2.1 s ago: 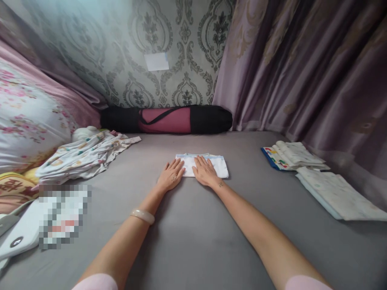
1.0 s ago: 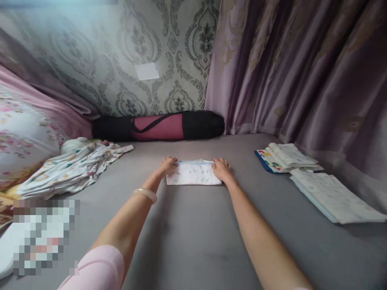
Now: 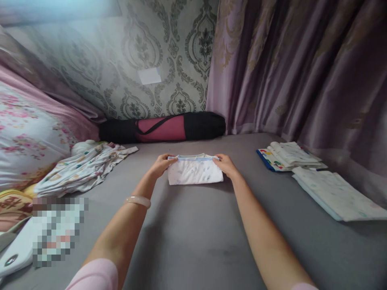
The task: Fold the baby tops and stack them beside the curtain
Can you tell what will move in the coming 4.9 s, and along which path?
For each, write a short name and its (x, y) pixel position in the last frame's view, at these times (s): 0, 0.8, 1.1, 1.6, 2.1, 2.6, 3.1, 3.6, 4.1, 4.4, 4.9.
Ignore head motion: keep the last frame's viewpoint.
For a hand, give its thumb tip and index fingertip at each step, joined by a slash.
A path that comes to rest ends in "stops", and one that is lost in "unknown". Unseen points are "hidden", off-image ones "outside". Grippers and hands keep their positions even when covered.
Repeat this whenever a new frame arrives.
white baby top with blue trim: (195, 170) (194, 170) (194, 171) (192, 182) (189, 182) (188, 181) (191, 181) stops
left hand: (179, 158)/(176, 158) (174, 164)/(173, 161) (167, 173)/(172, 167) (164, 199)/(175, 194) (168, 195)/(173, 187) (167, 194)/(171, 186) (166, 193)/(171, 186) (164, 191)/(169, 184) (160, 189)/(164, 183) (160, 188)/(165, 183) (166, 193)/(171, 187)
right hand: (213, 159)/(212, 157) (214, 161)/(212, 154) (217, 169)/(214, 169) (223, 183)/(216, 187) (201, 179)/(203, 169) (194, 176)/(196, 167) (185, 181)/(186, 171) (170, 179)/(172, 169) (166, 181)/(169, 172) (166, 184)/(168, 174) (193, 178)/(195, 168)

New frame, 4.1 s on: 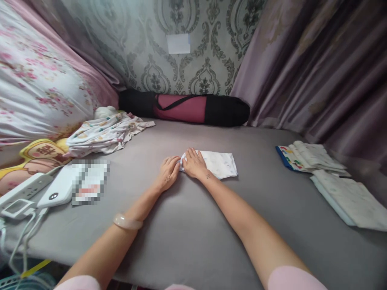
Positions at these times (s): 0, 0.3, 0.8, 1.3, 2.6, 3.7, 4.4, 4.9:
white baby top with blue trim: (209, 164) (210, 164) (208, 164) (208, 164) (211, 165) (268, 201) (262, 190) (247, 186)
right hand: (183, 159)/(186, 151) (183, 161)/(185, 153) (210, 161)/(212, 152) (212, 164)/(212, 156) (237, 166)/(232, 164) (296, 199)/(295, 202) (275, 189)/(271, 173) (245, 184)/(244, 173)

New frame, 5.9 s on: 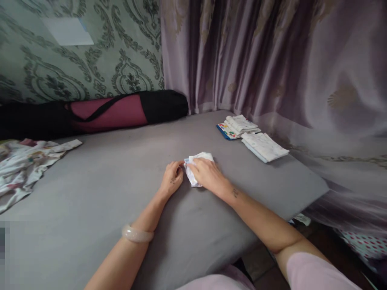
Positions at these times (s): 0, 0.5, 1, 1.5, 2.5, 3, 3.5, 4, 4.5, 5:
white baby top with blue trim: (198, 168) (198, 169) (204, 166) (226, 153) (268, 139) (265, 138) (267, 142) (264, 140) (271, 140) (271, 140)
left hand: (180, 170)/(185, 164) (190, 165)/(187, 165) (199, 165)/(192, 169) (202, 155)/(199, 157) (169, 161)/(164, 158) (169, 161)/(165, 158) (169, 161)/(164, 158) (169, 161)/(165, 158) (169, 160)/(167, 159) (151, 160)/(152, 153)
right hand: (188, 167)/(191, 164) (195, 169)/(197, 157) (193, 198)/(198, 166) (225, 159)/(223, 153) (278, 138)/(282, 135) (272, 133)/(273, 127) (255, 138)/(255, 133) (251, 137)/(254, 131) (199, 152)/(195, 145) (164, 154)/(162, 150)

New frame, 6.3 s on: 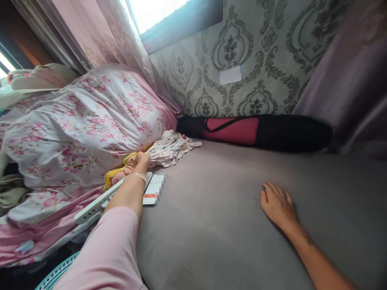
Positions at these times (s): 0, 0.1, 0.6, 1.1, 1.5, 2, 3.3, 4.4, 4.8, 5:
lion-print long-sleeved baby top: (170, 149) (170, 149) (176, 144) (207, 152) (239, 169) (265, 188) (268, 209) (276, 207) stops
right hand: (264, 192)/(261, 185) (265, 192)/(262, 185) (264, 192)/(261, 185) (262, 189)/(257, 181) (259, 181)/(257, 171) (326, 183)/(307, 168) (291, 202)/(280, 194) (302, 195)/(293, 192) (306, 196)/(299, 186) (310, 199)/(304, 187)

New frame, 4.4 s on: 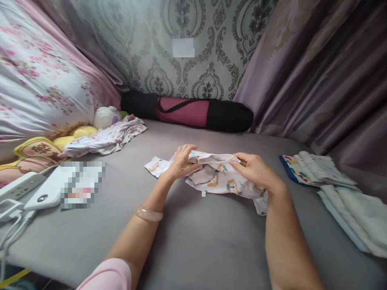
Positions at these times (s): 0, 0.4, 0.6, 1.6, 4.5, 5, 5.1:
lion-print long-sleeved baby top: (218, 175) (218, 175) (218, 175) (211, 156) (223, 130) (221, 135) (224, 127)
left hand: (201, 165)/(198, 151) (195, 159)/(195, 160) (195, 158)/(193, 159) (189, 121)/(189, 119) unknown
right hand: (231, 162)/(226, 160) (233, 162)/(230, 156) (236, 163)/(233, 156) (245, 132)/(241, 128) (264, 100)/(254, 98) (266, 93)/(257, 98) (271, 92)/(258, 96)

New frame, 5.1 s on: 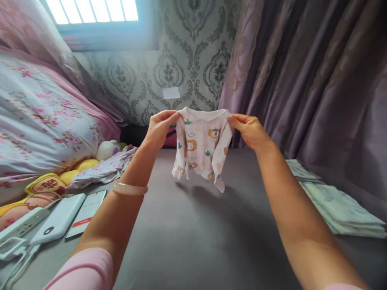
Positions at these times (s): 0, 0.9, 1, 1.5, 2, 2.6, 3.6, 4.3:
lion-print long-sleeved baby top: (202, 145) (204, 154) (205, 150) (207, 148) (207, 147) (208, 148) (208, 251) (206, 227)
left hand: (184, 118)/(184, 120) (189, 116)/(189, 120) (186, 117)/(187, 120) (188, 114)/(190, 116) (183, 115)/(186, 117) (173, 108)/(175, 107) (165, 167)/(169, 167) (184, 176)/(184, 179)
right hand: (224, 122)/(221, 124) (221, 123)/(220, 125) (224, 124)/(222, 124) (227, 120)/(224, 122) (230, 117)/(227, 118) (237, 112)/(235, 108) (254, 177)/(246, 178) (220, 180)/(217, 180)

